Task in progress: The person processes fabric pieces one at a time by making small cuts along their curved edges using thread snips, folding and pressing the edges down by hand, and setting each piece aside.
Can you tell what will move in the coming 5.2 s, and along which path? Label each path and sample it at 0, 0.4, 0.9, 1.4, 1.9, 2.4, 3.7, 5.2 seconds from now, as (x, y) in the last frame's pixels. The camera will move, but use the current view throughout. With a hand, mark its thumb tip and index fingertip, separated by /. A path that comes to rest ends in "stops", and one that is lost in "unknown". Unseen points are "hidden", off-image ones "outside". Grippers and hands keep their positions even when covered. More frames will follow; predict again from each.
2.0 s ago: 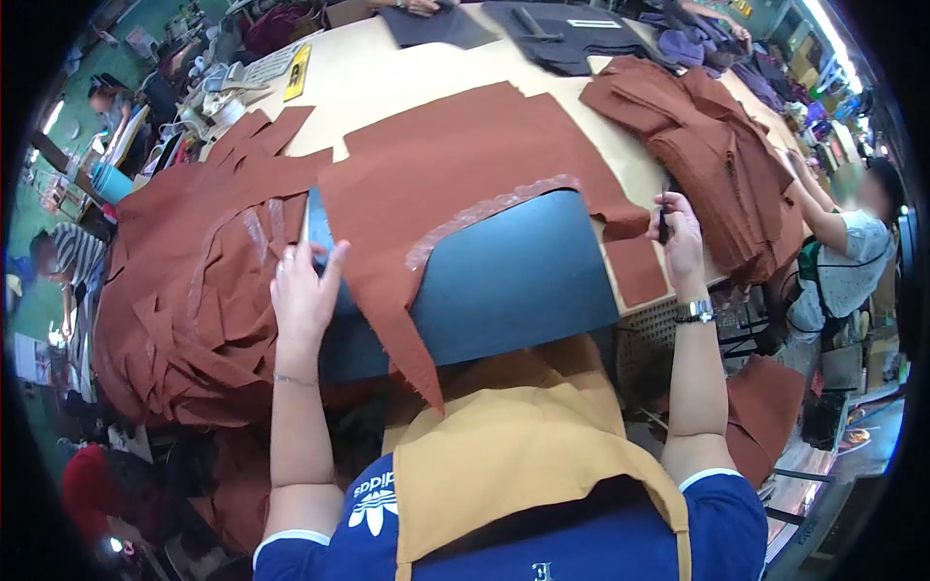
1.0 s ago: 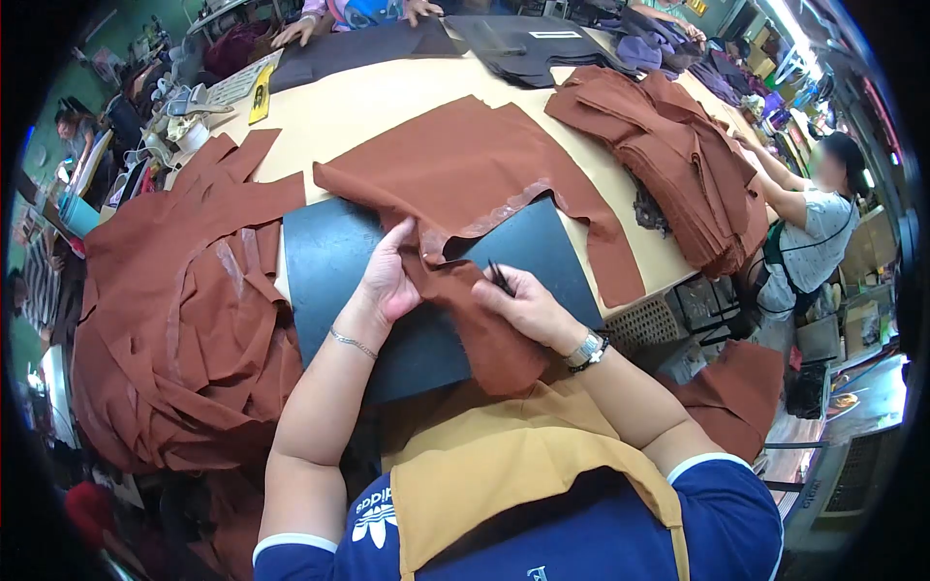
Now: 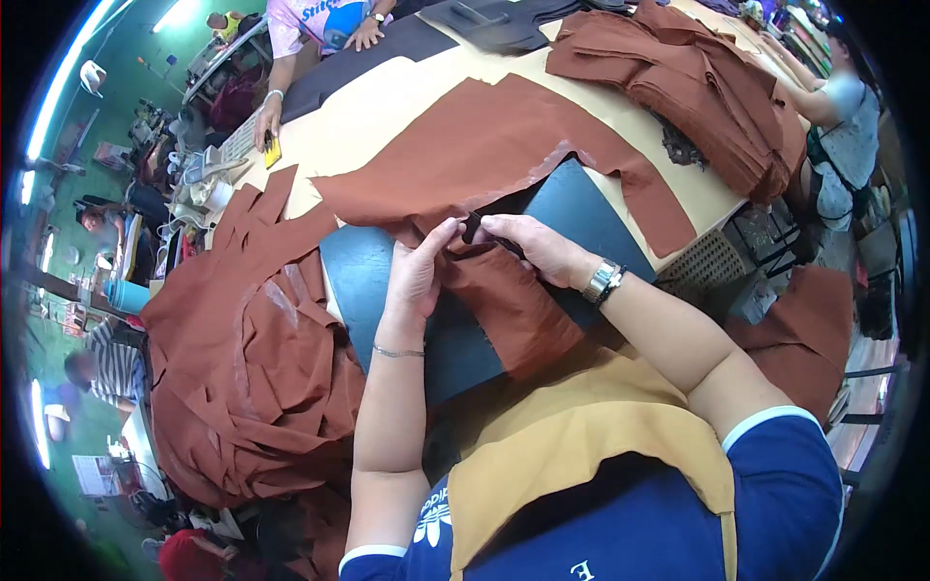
rust-brown fabric piece: (458, 150) (466, 149) (461, 147) (460, 148) (462, 147) (471, 145) (383, 224) (378, 235)
black thread snips: (497, 237) (500, 233) (496, 226) (497, 230) (496, 231) (493, 230) (594, 192) (499, 243)
left hand: (449, 222)/(442, 203) (452, 222)/(445, 206) (448, 220)/(445, 207) (451, 220)/(445, 205) (453, 220)/(445, 204) (458, 223)/(451, 207) (495, 249)/(475, 235) (454, 237)/(449, 236)
right hand: (489, 209)/(474, 241) (490, 208)/(484, 241) (493, 207)/(488, 241) (490, 208)/(483, 240) (487, 212)/(482, 243) (488, 211)/(487, 245) (579, 204)/(591, 187) (490, 225)/(481, 250)

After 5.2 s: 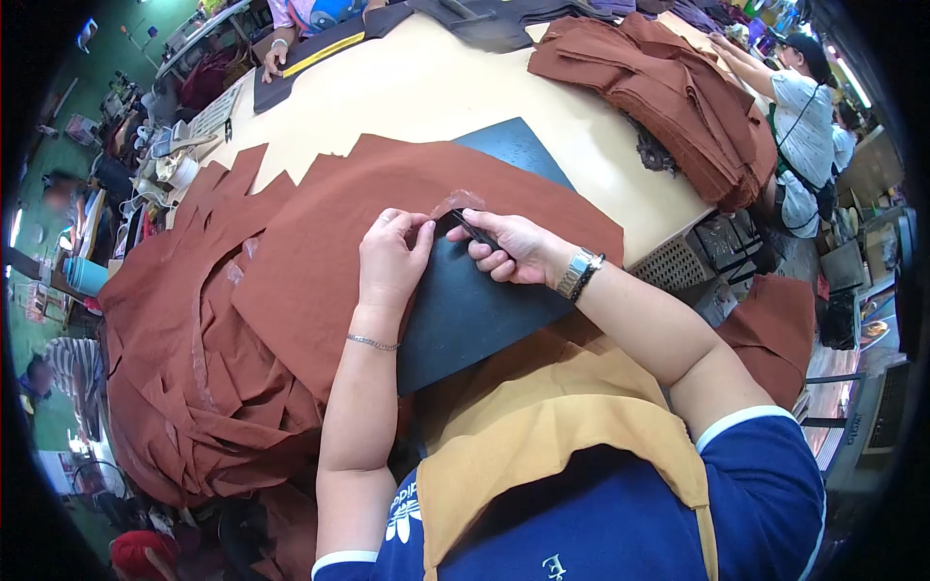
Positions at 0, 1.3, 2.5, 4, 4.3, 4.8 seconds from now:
rust-brown fabric piece: (349, 218) (341, 218) (429, 311) (455, 297) (454, 304) (445, 303)
black thread snips: (475, 231) (567, 155) (610, 168) stops
left hand: (428, 223)/(423, 222) (442, 236)/(434, 225) (429, 365)/(372, 297) (475, 236)/(488, 232) (466, 238)/(481, 235) (444, 230)/(460, 227)
right hand: (466, 213)/(455, 237) (561, 163)/(564, 159) (564, 231)/(567, 219) (544, 239)/(518, 227) (529, 250)/(510, 231) (516, 253)/(493, 230)

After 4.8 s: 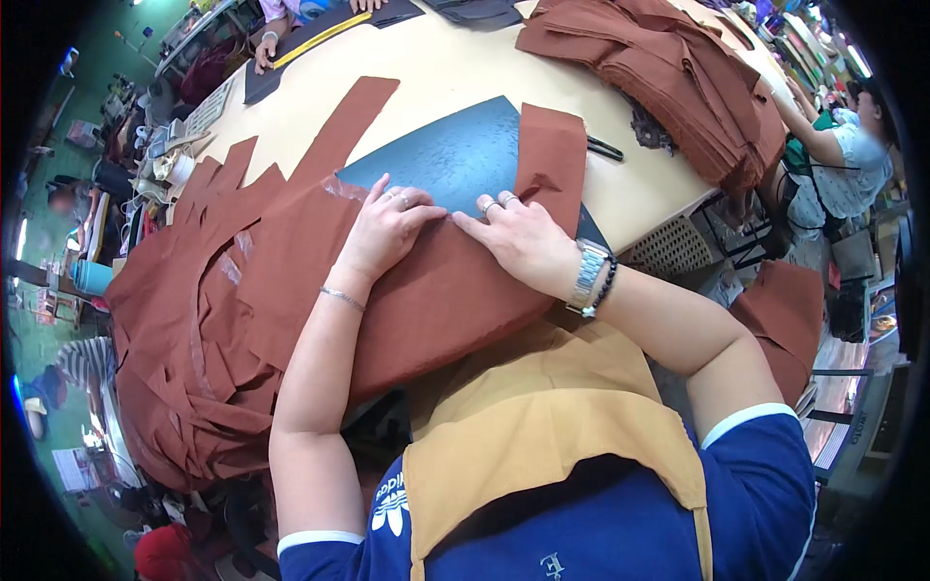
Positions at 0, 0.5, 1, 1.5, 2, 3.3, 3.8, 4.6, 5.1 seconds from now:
rust-brown fabric piece: (421, 290) (415, 286) (450, 267) (490, 258) (479, 271) (500, 250) (492, 257) (480, 265) (474, 251)
left hand: (421, 216)/(437, 213) (399, 268)/(377, 192) (449, 317)/(418, 245) (475, 269)/(446, 217) (414, 239)/(417, 227) (399, 278)/(397, 270) (365, 297)/(363, 288) (345, 301)/(350, 295) (336, 299)/(340, 298)
right hand: (492, 238)/(469, 216) (558, 163)/(486, 145) (501, 189)/(505, 145) (471, 206)/(461, 170) (467, 214)/(454, 182) (429, 302)/(414, 252) (425, 317)/(403, 269) (419, 339)/(385, 283) (397, 339)/(374, 281)

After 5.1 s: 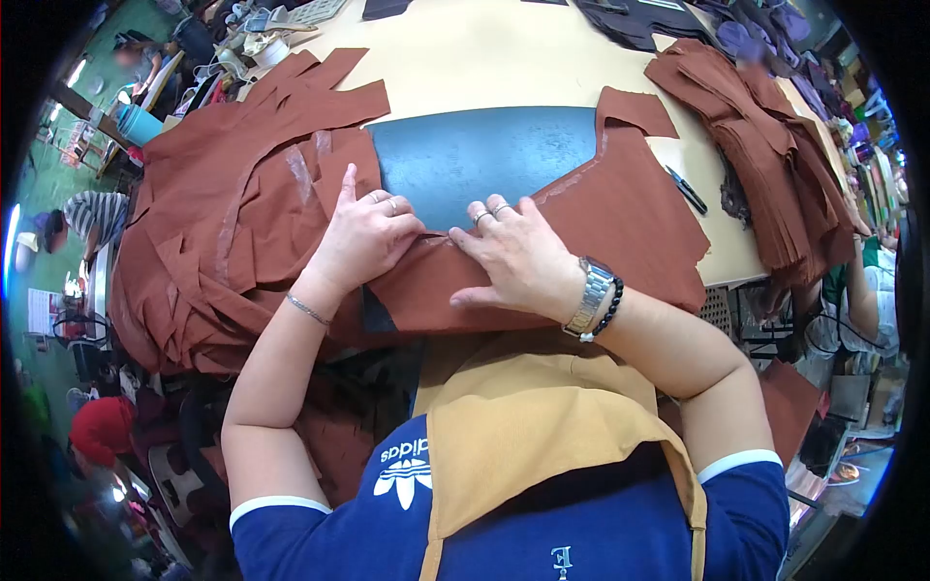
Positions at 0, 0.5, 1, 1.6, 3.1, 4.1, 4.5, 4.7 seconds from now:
rust-brown fabric piece: (567, 240) (561, 244) (578, 242) (460, 274) hidden hidden hidden hidden
rust-brown fabric piece: (196, 174) (196, 174) (196, 174) (196, 174) (196, 174) (213, 205) (216, 192) (342, 157)
left hand: (410, 231)/(414, 232) (395, 223)/(405, 226) (392, 229)/(385, 204) (288, 292)/(301, 275) (271, 162)/(263, 153) (408, 127)/(405, 111) (415, 166)/(396, 136) (342, 171)/(326, 145)
right hand: (461, 294)/(459, 229) (448, 289)/(445, 232) (484, 266)/(490, 231) (533, 254)/(537, 210) (552, 240)/(557, 215) (484, 165)/(490, 132) (430, 122)/(438, 125) (550, 118)/(566, 123)

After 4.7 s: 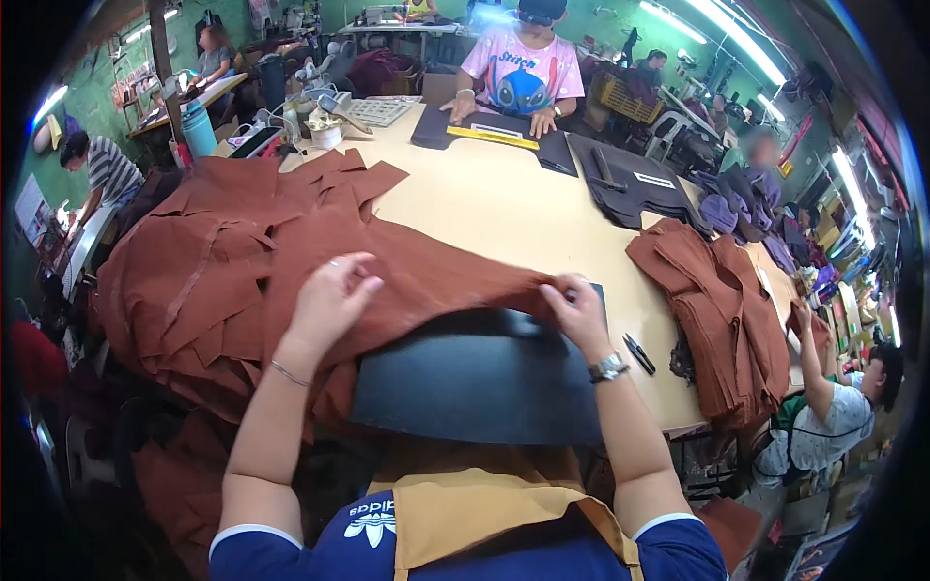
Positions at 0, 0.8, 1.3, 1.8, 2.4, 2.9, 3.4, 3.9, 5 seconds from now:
black thread snips: (639, 354) (639, 354) (639, 354) (652, 349) (665, 342) (524, 352) (505, 375) (500, 388) (519, 372)
rust-brown fabric piece: (385, 276) (478, 301) (527, 311) (556, 296) (574, 297) (564, 301) (573, 308) (567, 303) (555, 307)
left hand: (376, 285)/(368, 257) (363, 262)/(360, 260) (389, 275)/(364, 241) (426, 243)/(416, 254) (463, 323)/(466, 315) (476, 322)/(478, 324) (488, 334)/(488, 317) (481, 327)/(483, 314) (481, 333)/(482, 322)
right hand: (543, 287)/(553, 293) (633, 367)/(637, 378) (628, 400)/(635, 403) (631, 365)/(640, 349) (669, 344)/(666, 341) (541, 349)/(517, 363) (482, 382)/(477, 362) (475, 399)/(481, 402) (525, 360)/(507, 380)

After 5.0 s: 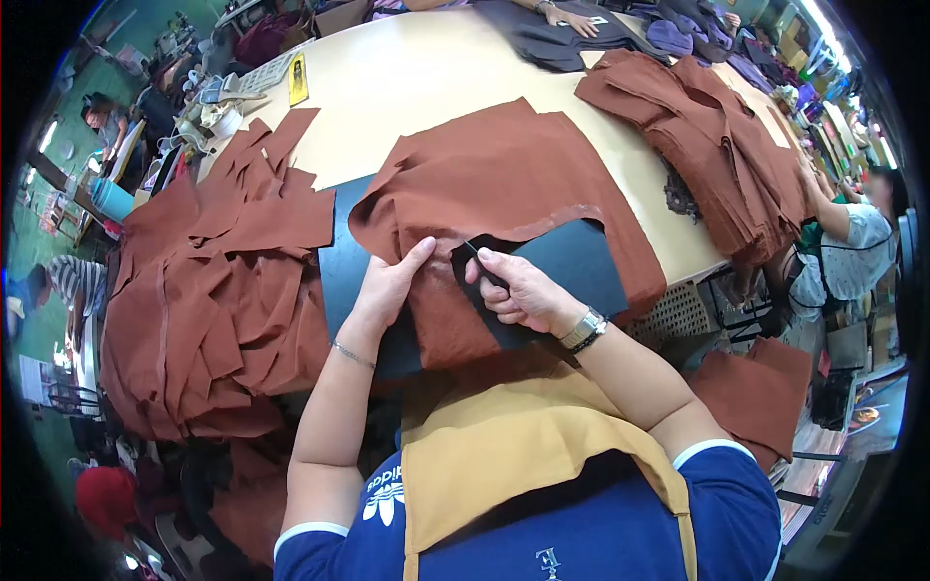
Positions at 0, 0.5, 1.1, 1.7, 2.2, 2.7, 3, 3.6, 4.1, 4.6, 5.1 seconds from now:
black thread snips: (485, 264) (487, 271) (480, 269) (476, 185) (542, 246) (521, 230) (520, 233) (516, 233) (593, 203) (655, 181) (655, 181)
rust-brown fabric piece: (487, 177) (486, 177) (503, 177) (418, 198) (426, 180) (415, 179) (414, 177) (408, 176) (416, 176) (432, 202) (445, 273)
left hand: (426, 238)/(427, 225) (429, 240)/(427, 225) (429, 240)/(427, 222) (335, 276)/(299, 231) (472, 217)/(465, 217) (467, 212)/(464, 209) (466, 212)/(464, 209) (467, 212)/(464, 208) (451, 245)/(450, 215) (465, 153)/(412, 131) (446, 330)/(391, 258)
right hand: (484, 250)/(473, 279) (483, 252)/(474, 282) (482, 254)/(476, 285) (471, 194)/(480, 175) (542, 225)/(524, 247) (519, 210)/(499, 230) (519, 215)/(502, 236) (515, 214)/(500, 236) (566, 190)/(555, 198) (551, 239)/(559, 212) (571, 264)/(576, 240)

